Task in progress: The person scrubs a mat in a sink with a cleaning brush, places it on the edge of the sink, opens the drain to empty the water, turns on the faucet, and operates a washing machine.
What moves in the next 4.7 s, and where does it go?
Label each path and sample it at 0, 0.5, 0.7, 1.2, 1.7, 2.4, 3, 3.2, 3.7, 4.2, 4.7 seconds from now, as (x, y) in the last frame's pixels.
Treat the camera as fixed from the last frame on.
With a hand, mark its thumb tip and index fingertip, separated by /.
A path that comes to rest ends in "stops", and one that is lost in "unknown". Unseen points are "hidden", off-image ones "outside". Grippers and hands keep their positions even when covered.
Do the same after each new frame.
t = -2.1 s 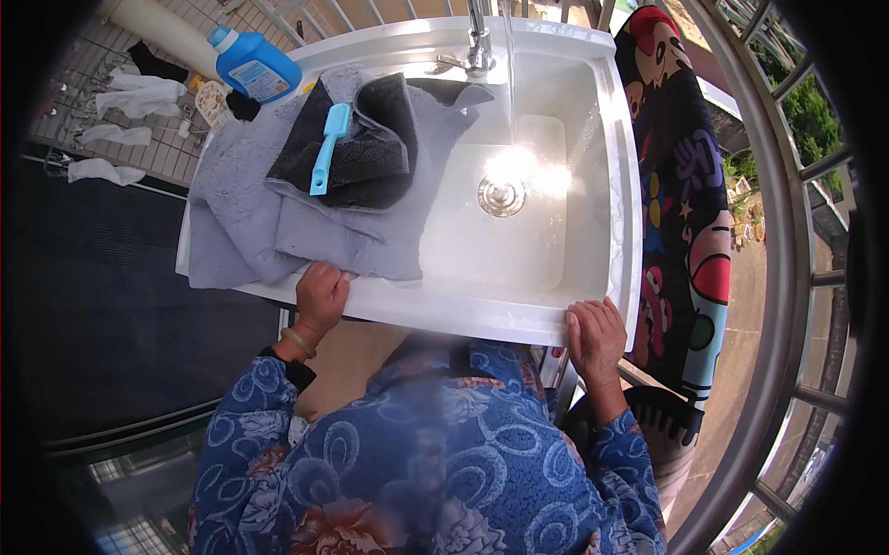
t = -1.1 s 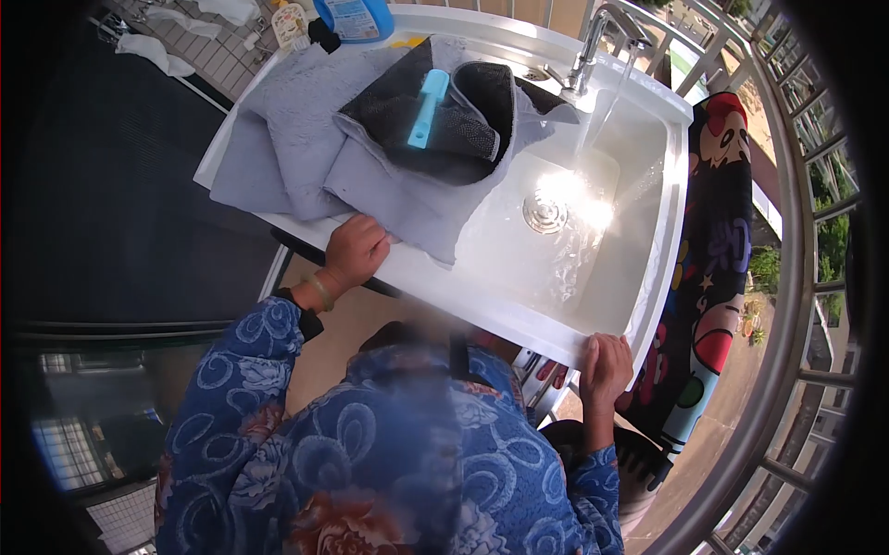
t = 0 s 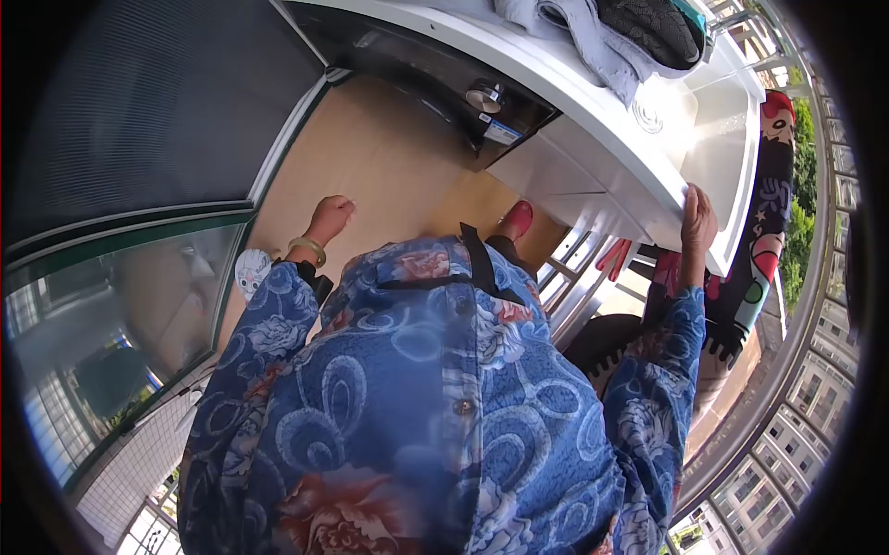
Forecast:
left hand: (356, 202)/(353, 212) (333, 235)/(332, 243) (337, 234)/(335, 240) (328, 244)/(326, 251) (333, 238)/(332, 244) (340, 238)/(339, 250) (338, 243)/(337, 254) (332, 249)/(331, 260) (413, 139)/(413, 113) (546, 120)/(588, 89) (474, 84)/(496, 21)
right hand: (696, 183)/(692, 179) (699, 189)/(696, 185) (700, 186)/(699, 183) (706, 181)/(706, 177) (707, 179)/(707, 175) (706, 177)/(707, 172) (704, 175)/(706, 172) (702, 177)/(703, 176) (691, 180)/(692, 175) (623, 274)/(638, 268) (482, 356)/(487, 351)

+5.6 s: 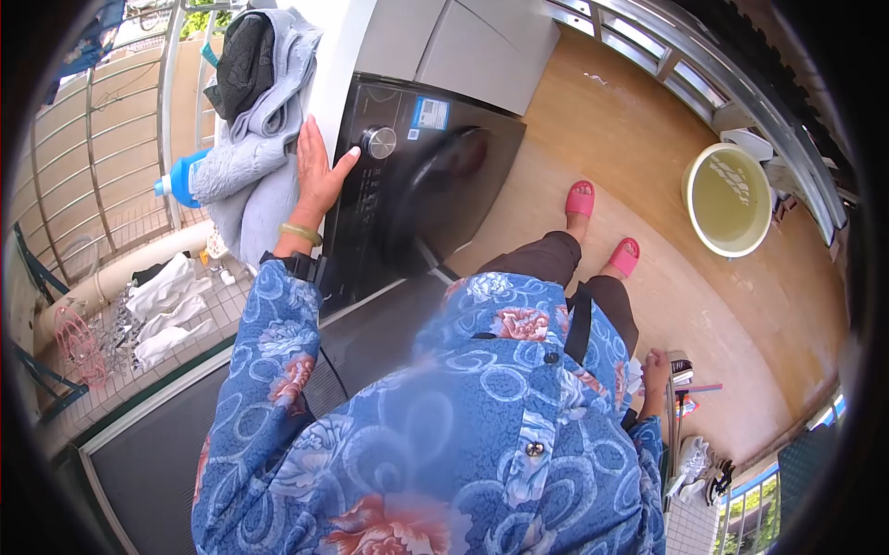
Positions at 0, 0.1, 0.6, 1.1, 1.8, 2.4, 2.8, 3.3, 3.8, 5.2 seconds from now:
right hand: (650, 360)/(651, 353) (658, 348)/(659, 339) (660, 355)/(662, 347) (664, 349)/(666, 340) stops

